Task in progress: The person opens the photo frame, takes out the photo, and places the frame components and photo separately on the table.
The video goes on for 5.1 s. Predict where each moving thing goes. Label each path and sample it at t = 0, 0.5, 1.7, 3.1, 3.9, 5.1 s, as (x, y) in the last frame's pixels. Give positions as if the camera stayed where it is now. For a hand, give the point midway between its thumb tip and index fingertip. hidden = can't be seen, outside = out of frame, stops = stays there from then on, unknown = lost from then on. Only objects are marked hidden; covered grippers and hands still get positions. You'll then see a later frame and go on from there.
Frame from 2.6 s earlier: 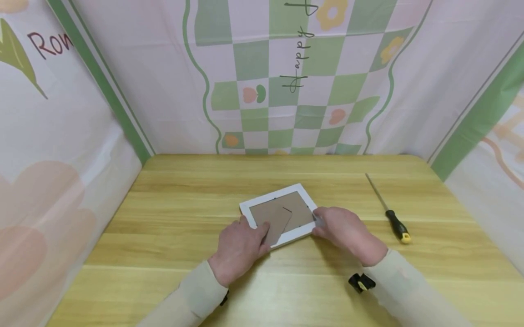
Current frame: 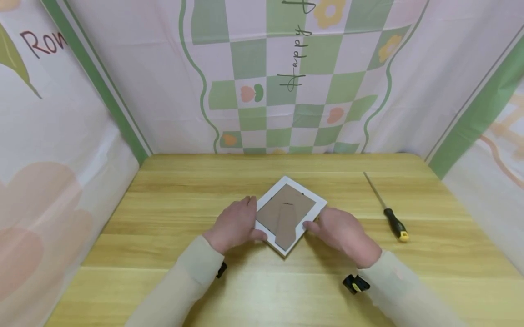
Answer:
white picture frame: (286, 214) (286, 215) (286, 214) (288, 212) (287, 210) (284, 204)
brown backing board with stand: (285, 213) (286, 214) (286, 212) (287, 210) (286, 209) (282, 201)
left hand: (272, 220) (273, 229) (277, 236) (281, 232) (281, 237) (306, 230)
right hand: (323, 228) (322, 230) (319, 223) (320, 221) (318, 216) (315, 202)

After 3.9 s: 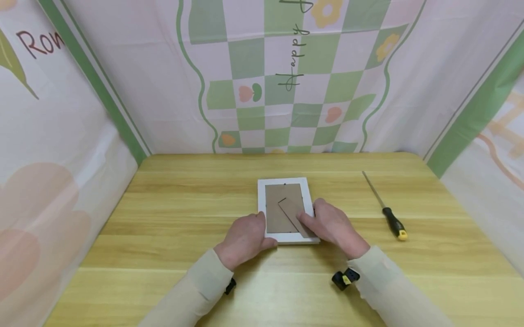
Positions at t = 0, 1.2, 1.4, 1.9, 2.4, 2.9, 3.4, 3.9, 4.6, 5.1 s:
white picture frame: (286, 210) (283, 203) (281, 202) (278, 198) (274, 192) (272, 188) (266, 183) (259, 199) (266, 203) (275, 204)
brown backing board with stand: (285, 208) (281, 200) (281, 200) (276, 194) (272, 192) (267, 192) (259, 191) hidden hidden hidden
photo of a flower vase: hidden hidden hidden hidden hidden hidden hidden (259, 200) (266, 203) (274, 204)
left hand: (280, 236) (305, 229) (306, 234) (306, 223) (298, 210) (290, 211) (279, 205) (269, 207) (267, 210) (273, 213)
right hand: (317, 216) (314, 201) (312, 200) (303, 198) (301, 192) (304, 193) (299, 203) (294, 212) (293, 220) (304, 221)

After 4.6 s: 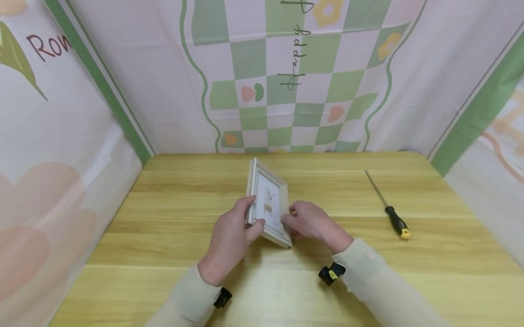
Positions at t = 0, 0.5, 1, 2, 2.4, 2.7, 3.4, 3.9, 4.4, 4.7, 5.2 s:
white picture frame: (269, 202) (277, 202) (284, 205) (285, 207) (284, 208) (284, 208) (285, 209) (285, 209) (286, 208) (286, 207) (278, 204)
photo of a flower vase: (269, 202) (276, 202) (282, 204) (284, 207) stops
left hand: (270, 209) (275, 212) (276, 215) (274, 218) (275, 222) (275, 222) (274, 218) (274, 217) (276, 216) (276, 215) (267, 215)
right hand: (295, 218) (306, 220) (314, 221) (315, 223) (314, 224) (314, 224) (315, 219) (316, 219) (319, 214) (319, 213) (311, 212)

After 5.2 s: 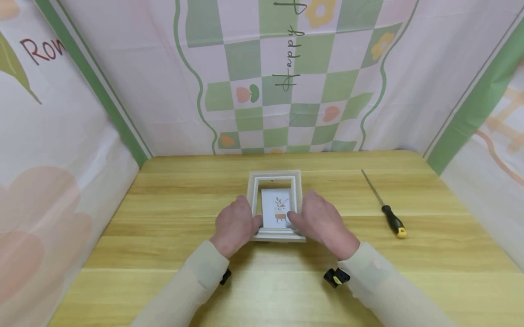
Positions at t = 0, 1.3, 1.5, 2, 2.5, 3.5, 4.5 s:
white picture frame: (275, 204) (211, 204) (201, 205) (192, 209) (188, 209) stops
left hand: (264, 215) (197, 218) (188, 219) (178, 221) (175, 221) (176, 222) (263, 222)

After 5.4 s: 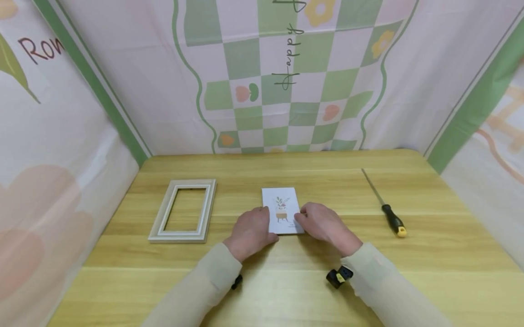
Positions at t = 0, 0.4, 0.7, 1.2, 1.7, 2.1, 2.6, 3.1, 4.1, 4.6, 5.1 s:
left hand: (284, 229) (285, 231) (285, 233) (284, 233) (284, 233) (285, 233) (285, 232) (284, 232) (285, 227) (280, 211) (270, 201)
right hand: (310, 220) (311, 220) (312, 218) (311, 216) (312, 211) (309, 213) (309, 210) (307, 208) (308, 205) (304, 207) (302, 209)

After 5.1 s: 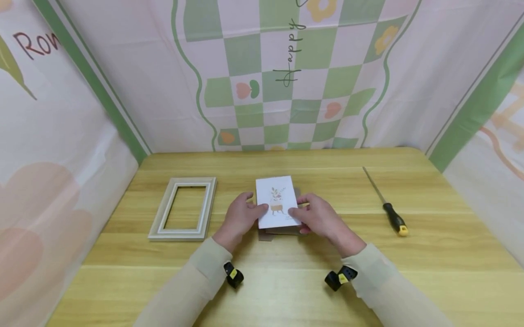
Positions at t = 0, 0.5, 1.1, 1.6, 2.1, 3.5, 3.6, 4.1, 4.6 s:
photo of a flower vase: (278, 202) (277, 202) (278, 206) (281, 210) (285, 209) stops
clear plastic sheet: (278, 202) (276, 202) (276, 206) (267, 207) (252, 204) (242, 207) stops
left hand: (271, 199) (271, 201) (269, 203) (267, 202) (251, 197) (230, 205) (233, 205) (261, 219) (255, 219)
right hand: (303, 207) (304, 205) (306, 212) (310, 212) stops

